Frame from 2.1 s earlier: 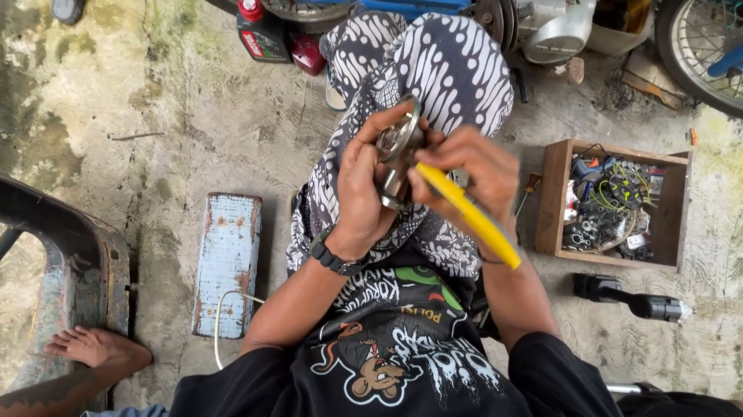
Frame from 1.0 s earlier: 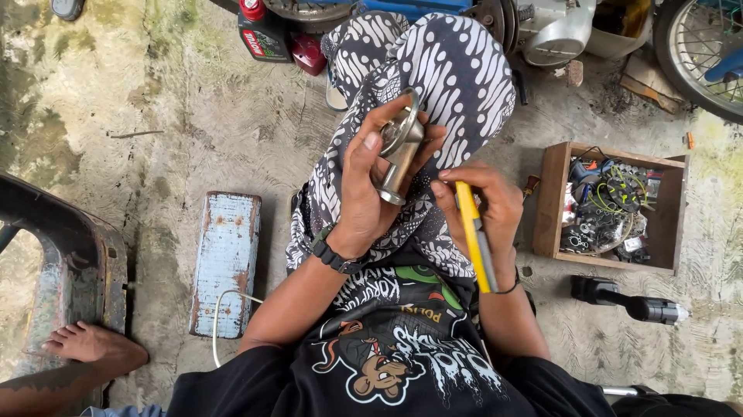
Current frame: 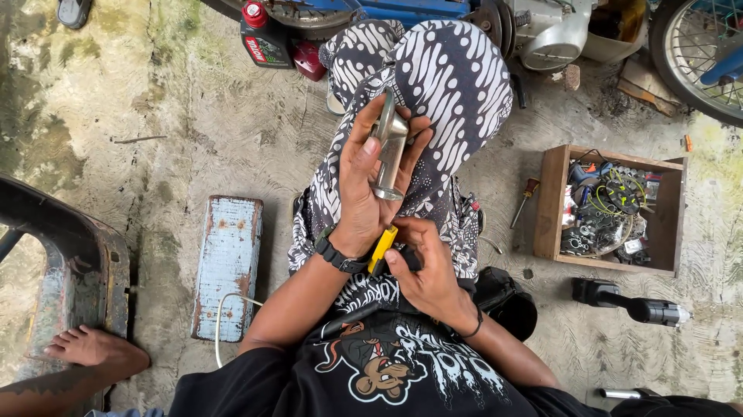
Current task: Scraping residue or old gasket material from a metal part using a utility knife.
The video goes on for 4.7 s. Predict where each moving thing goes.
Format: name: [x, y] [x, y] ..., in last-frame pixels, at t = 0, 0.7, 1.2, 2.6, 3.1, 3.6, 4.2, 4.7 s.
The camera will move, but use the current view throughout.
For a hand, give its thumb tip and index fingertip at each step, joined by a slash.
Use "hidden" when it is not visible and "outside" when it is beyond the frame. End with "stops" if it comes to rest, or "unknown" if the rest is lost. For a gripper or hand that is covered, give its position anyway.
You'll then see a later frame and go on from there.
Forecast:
yellow utility knife: [383, 249] [438, 180] [435, 174] [427, 180] [427, 177] [422, 182] [418, 178] [421, 174]
left hand: [372, 145]/[385, 101] [379, 141]/[392, 102] [377, 138]/[389, 102] [383, 153]/[384, 108] [383, 156]/[383, 110] [381, 155]/[379, 109] stops
right hand: [391, 251]/[396, 223] [416, 185]/[420, 166] [410, 168]/[423, 161] [397, 171]/[419, 170] [398, 167]/[422, 168] [390, 173]/[418, 174] [388, 171]/[417, 173] [389, 163]/[417, 167]

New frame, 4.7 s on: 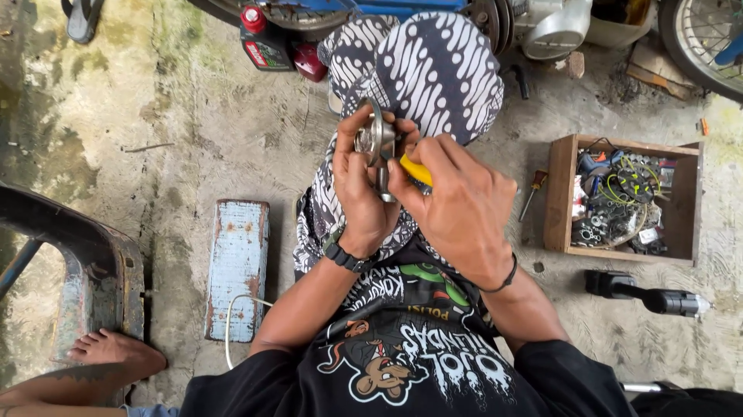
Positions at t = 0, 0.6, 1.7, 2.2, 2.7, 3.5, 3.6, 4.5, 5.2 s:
left hand: [375, 154]/[372, 108] [373, 155]/[371, 108] [371, 155]/[367, 107] [374, 154]/[370, 108] [373, 155]/[371, 109] [371, 154]/[370, 105] [372, 154]/[372, 106] [374, 153]/[381, 102] [373, 135]/[384, 103]

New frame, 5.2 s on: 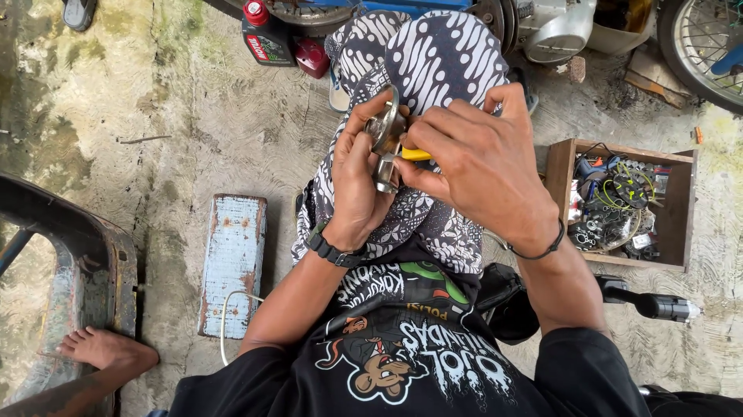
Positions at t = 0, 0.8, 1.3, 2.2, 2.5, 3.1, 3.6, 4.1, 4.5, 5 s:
yellow utility knife: [417, 153] [418, 150] [412, 153] [416, 156] [408, 152] [416, 143] [419, 138] [423, 136] [413, 136] [418, 133]
right hand: [390, 149]/[419, 145] [395, 145]/[418, 143] [384, 145]/[413, 152] [386, 148]/[419, 154] [380, 146]/[412, 146] [384, 145]/[419, 138] [387, 144]/[415, 128] [393, 140]/[420, 128] [384, 135]/[423, 127] [393, 135]/[421, 121]

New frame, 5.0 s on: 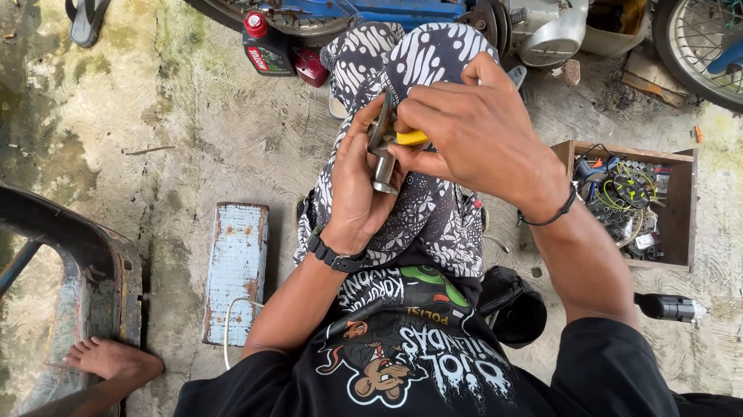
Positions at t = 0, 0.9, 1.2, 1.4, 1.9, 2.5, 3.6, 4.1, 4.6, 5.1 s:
silver metal flanged pipe part: [383, 140] [388, 142] [389, 142] [383, 140] [382, 139] [384, 139] [388, 135] [386, 137] [387, 139] [406, 185]
yellow utility knife: [412, 138] [424, 135] [418, 134] [412, 137] [407, 138] [410, 142] [414, 143] [447, 134] [451, 138] [459, 156]
left hand: [374, 132]/[382, 100] [375, 129]/[388, 102] [376, 130]/[389, 103] [373, 129]/[384, 99] [374, 127]/[383, 97] [373, 127]/[385, 97] [375, 124]/[387, 93] [366, 123]/[382, 95] [370, 130]/[397, 94] [373, 164]/[427, 141]
right hand: [388, 141]/[415, 127] [397, 140]/[428, 132] [392, 136]/[423, 126] [393, 129]/[424, 128] [386, 131]/[419, 128] [387, 140]/[423, 136] [388, 148]/[420, 132] [422, 148]/[437, 127] [428, 143]/[434, 125] [425, 167]/[424, 126]

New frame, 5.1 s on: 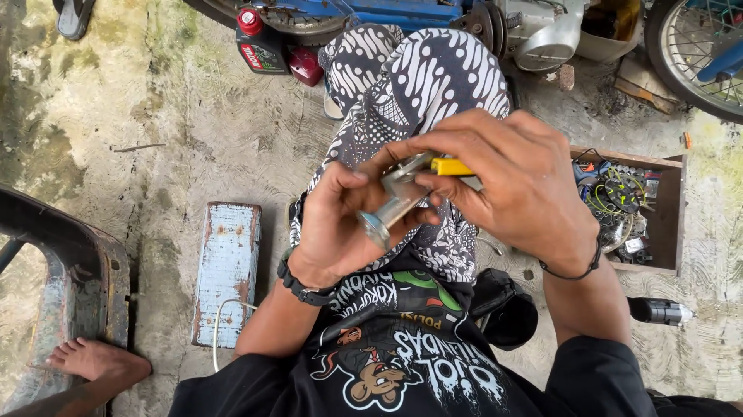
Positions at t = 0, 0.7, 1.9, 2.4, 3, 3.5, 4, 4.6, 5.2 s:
silver metal flanged pipe part: [399, 195] [370, 149] [370, 172] [373, 170] [372, 173] [372, 166] stops
yellow utility knife: [453, 167] [461, 169] [419, 187] [435, 188] [421, 185] [409, 174] stops
left hand: [366, 173]/[421, 150] [332, 151]/[376, 132] [365, 193]/[385, 160] [370, 196]/[386, 162] [370, 198]/[383, 162] [373, 192]/[383, 158] [374, 193]/[386, 159] [377, 189]/[385, 156] [376, 166]/[381, 158]
right hand: [419, 177]/[418, 136] [446, 161]/[455, 149] [408, 183]/[418, 181] [413, 189]/[424, 176] [404, 189]/[425, 190] [409, 176]/[425, 198] [403, 179]/[425, 186] [410, 170]/[428, 191] [408, 170]/[426, 193]

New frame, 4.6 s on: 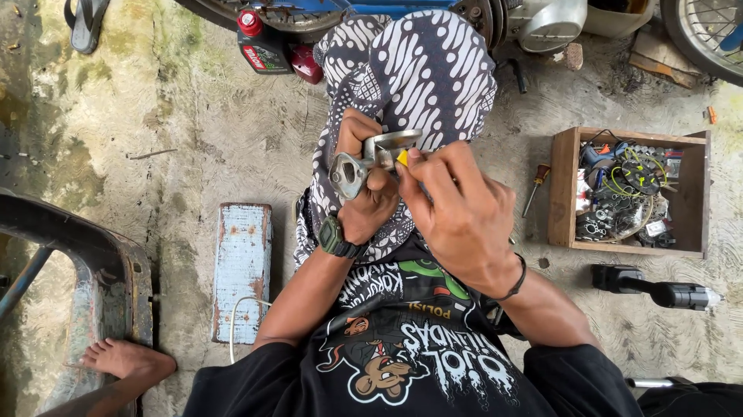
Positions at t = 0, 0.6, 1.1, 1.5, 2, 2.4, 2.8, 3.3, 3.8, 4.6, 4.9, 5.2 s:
silver metal flanged pipe part: [369, 159] [366, 157] [364, 158] [363, 171] [371, 205] [373, 207] [375, 205] [374, 200] [373, 173] [404, 153] [396, 147] [385, 156]
yellow utility knife: [404, 159] [401, 160] [401, 162] [445, 185] [498, 202] [459, 230] [432, 232] [431, 223] [481, 169] [477, 123] [478, 130] [454, 124]
left hand: [369, 181]/[380, 148] [369, 159]/[377, 150] [358, 181]/[378, 153] [357, 166]/[372, 161] [326, 256]/[382, 187] [344, 266]/[383, 186] [357, 264]/[383, 192] [370, 247]/[374, 185] [337, 202]/[377, 151] [440, 171]/[426, 108] [436, 172]/[410, 112] [416, 176]/[379, 109]
right hand: [405, 161]/[424, 181] [404, 161]/[422, 184] [401, 163]/[421, 187] [411, 184]/[430, 180] [480, 198]/[493, 177] [441, 237]/[455, 218] [411, 233]/[425, 225] [405, 223]/[419, 213] [448, 172]/[461, 133] [460, 113]/[450, 95] [446, 119]/[455, 100] [433, 112]/[440, 93]

